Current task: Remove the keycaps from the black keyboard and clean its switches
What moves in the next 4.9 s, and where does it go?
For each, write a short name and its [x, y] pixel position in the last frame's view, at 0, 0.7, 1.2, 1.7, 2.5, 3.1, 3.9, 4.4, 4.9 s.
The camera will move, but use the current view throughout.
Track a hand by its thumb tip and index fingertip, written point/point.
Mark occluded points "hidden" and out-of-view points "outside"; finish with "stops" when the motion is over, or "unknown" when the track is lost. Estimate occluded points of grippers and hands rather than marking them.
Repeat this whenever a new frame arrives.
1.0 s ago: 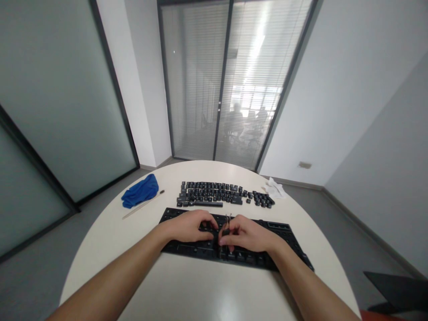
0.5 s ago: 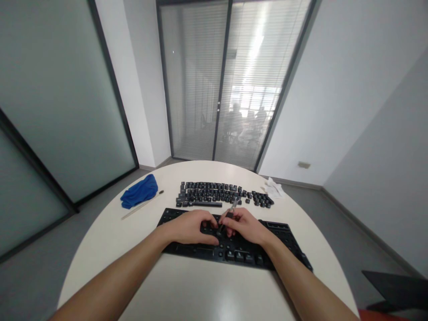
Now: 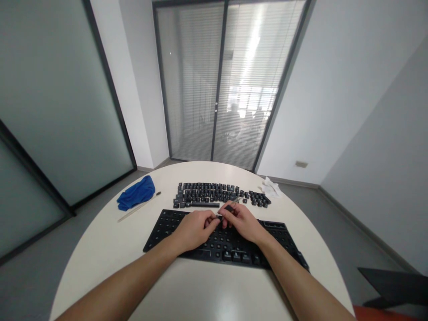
wire keycap puller: [229, 209] [234, 205] [232, 208] [233, 210] [249, 221] [249, 221] [241, 223] [222, 224] [216, 243]
black keyboard: [225, 240] [225, 240] [225, 240] [225, 240] [225, 240] [225, 240] [215, 238] [204, 234] [204, 234]
black keycap: [218, 218] [218, 216] [218, 217] [216, 217] [214, 216] [225, 205] stops
left hand: [219, 219]/[215, 228] [221, 219]/[224, 218] [222, 218]/[224, 223] unknown
right hand: [221, 209]/[221, 216] [225, 203]/[224, 208] [222, 208]/[222, 214] [224, 209]/[223, 215] [241, 207]/[247, 224] [240, 209]/[247, 226] [231, 208]/[237, 224] [214, 224]/[216, 234] [207, 252]/[205, 257]

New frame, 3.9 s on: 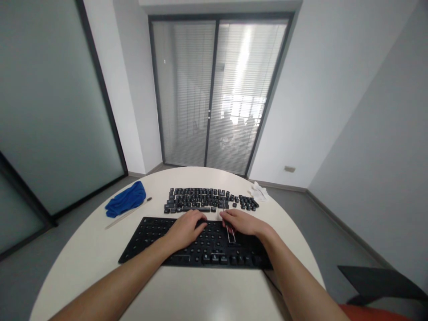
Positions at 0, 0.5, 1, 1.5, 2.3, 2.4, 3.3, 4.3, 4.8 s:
wire keycap puller: [228, 226] [210, 226] [203, 245] [210, 227] [205, 237] [207, 235] [219, 214] [218, 218] [216, 214]
black keyboard: [204, 242] [193, 238] stops
black keycap: [206, 259] [206, 259] [206, 259] [206, 259] [199, 250] [199, 250] [205, 229] [204, 222] [204, 219]
left hand: [206, 224]/[207, 222] [194, 231]/[199, 228] [193, 231]/[199, 229] [194, 231]/[200, 229] [194, 232]/[200, 231] [195, 232]/[200, 231] [201, 232]/[206, 227] [203, 219]/[206, 221] [202, 224]/[207, 214]
right hand: [219, 211]/[225, 227] [202, 227]/[204, 236] [193, 254]/[193, 259] [202, 230]/[201, 240] [198, 247]/[196, 253] [201, 243]/[198, 250] [213, 214]/[209, 220] [209, 218]/[205, 218] [215, 207]/[211, 213]

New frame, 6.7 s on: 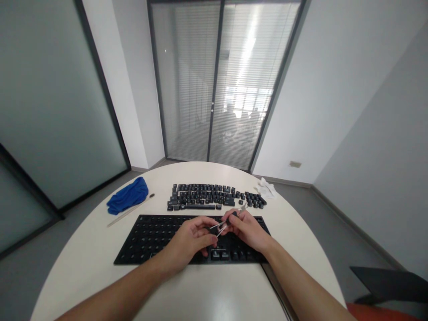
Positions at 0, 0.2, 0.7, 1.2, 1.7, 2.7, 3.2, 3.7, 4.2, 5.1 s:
wire keycap puller: [231, 218] [231, 218] [230, 223] [227, 216] [233, 212] [245, 212] [247, 211] [246, 211] [248, 211] [228, 232]
black keycap: [215, 230] [215, 230] [216, 239] [213, 229] [209, 227] [203, 232] [205, 235] [220, 215] [228, 209] [224, 208]
left hand: [219, 239]/[219, 229] [218, 237]/[224, 228] [219, 248]/[226, 239] [215, 225]/[220, 225] [207, 228]/[218, 225] [201, 235]/[207, 228] [204, 236]/[211, 233] [221, 218]/[225, 216] [228, 210]/[229, 208] [215, 227]/[219, 225]
right hand: [230, 217]/[221, 221] [231, 216]/[223, 222] [230, 222]/[222, 228] [223, 213]/[217, 218] [227, 210]/[224, 214] [235, 214]/[233, 218] [238, 210]/[238, 221] [241, 207]/[239, 216] [242, 206]/[242, 216] [218, 232]/[223, 241]

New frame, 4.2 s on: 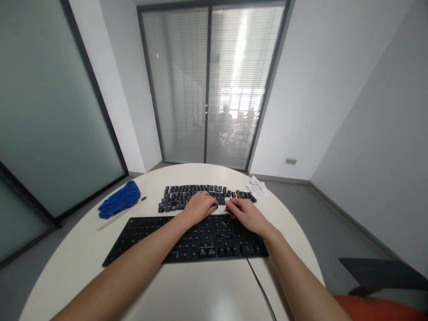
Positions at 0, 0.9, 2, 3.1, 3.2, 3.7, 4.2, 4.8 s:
wire keycap puller: [232, 207] [211, 228] [201, 244] [200, 246] [200, 245] [196, 250] [205, 228] [212, 211]
black keycap: [203, 252] [203, 252] hidden hidden hidden hidden [202, 250] [206, 225]
left hand: [216, 207]/[217, 206] [200, 225]/[204, 222] [189, 230]/[199, 229] [189, 229]/[200, 229] [188, 229]/[200, 229] [188, 230]/[200, 229] [190, 230]/[200, 231] [195, 237]/[200, 225]
right hand: [226, 202]/[227, 213] [200, 228]/[206, 237] [188, 255]/[190, 258] [185, 251]/[193, 254] [184, 252]/[193, 254] [187, 252]/[196, 254] [194, 232]/[198, 241] [208, 204]/[208, 212]

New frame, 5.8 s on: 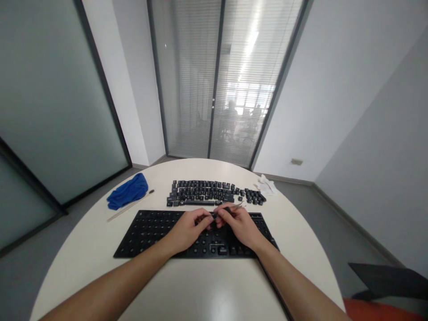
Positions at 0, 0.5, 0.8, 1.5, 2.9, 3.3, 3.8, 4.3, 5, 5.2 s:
wire keycap puller: [227, 210] [229, 210] [227, 211] [229, 210] [223, 218] [224, 218] [227, 218] [232, 217] [230, 221] [230, 221]
black keycap: [213, 217] [214, 217] [211, 217] [209, 215] [208, 219] [210, 218] [201, 219] [199, 223] [191, 225] [192, 226]
left hand: [213, 218]/[214, 225] [213, 219]/[214, 219] [212, 214]/[211, 222] [208, 210]/[209, 214] [209, 224]/[213, 216] [207, 222]/[210, 216] [199, 223]/[207, 217] [193, 228]/[208, 221] [192, 230]/[195, 222] [192, 228]/[198, 225]
right hand: [218, 210]/[215, 215] [219, 209]/[217, 215] [218, 212]/[215, 213] [220, 210]/[216, 209] [217, 221]/[215, 217] [218, 222]/[217, 218] [220, 222]/[217, 217] [227, 218]/[223, 218] [224, 225]/[222, 222] [223, 226]/[221, 222]

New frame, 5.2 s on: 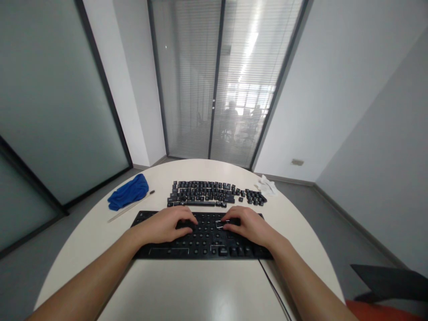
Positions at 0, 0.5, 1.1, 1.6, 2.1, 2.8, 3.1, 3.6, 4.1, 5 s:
wire keycap puller: [230, 222] [230, 222] [250, 204] [255, 193] [249, 196] [227, 234] [227, 232] [227, 240] [230, 233] [231, 210]
black keycap: [192, 226] [193, 229] [222, 213] [233, 205] [231, 206] [231, 206] [231, 206] [231, 206] [231, 206] hidden
black keycap: [223, 251] [223, 251] [223, 251] [223, 251] [223, 251] [223, 251] [223, 251] [223, 251] [223, 250] [218, 225]
left hand: [192, 229]/[198, 226] [193, 232]/[197, 228] [219, 217]/[222, 212] [232, 208]/[233, 205] [229, 209]/[231, 206] [213, 237]/[226, 236] [211, 237]/[225, 236] [209, 237]/[225, 236] [211, 241]/[226, 238] [217, 230]/[219, 225]
right hand: [224, 227]/[221, 223] [225, 226]/[222, 222] [242, 202]/[237, 202] [253, 194]/[250, 185] [243, 202]/[247, 209] [224, 246]/[230, 249] [223, 244]/[229, 248] [224, 254]/[229, 255] [224, 251]/[222, 250] [226, 217]/[227, 211]

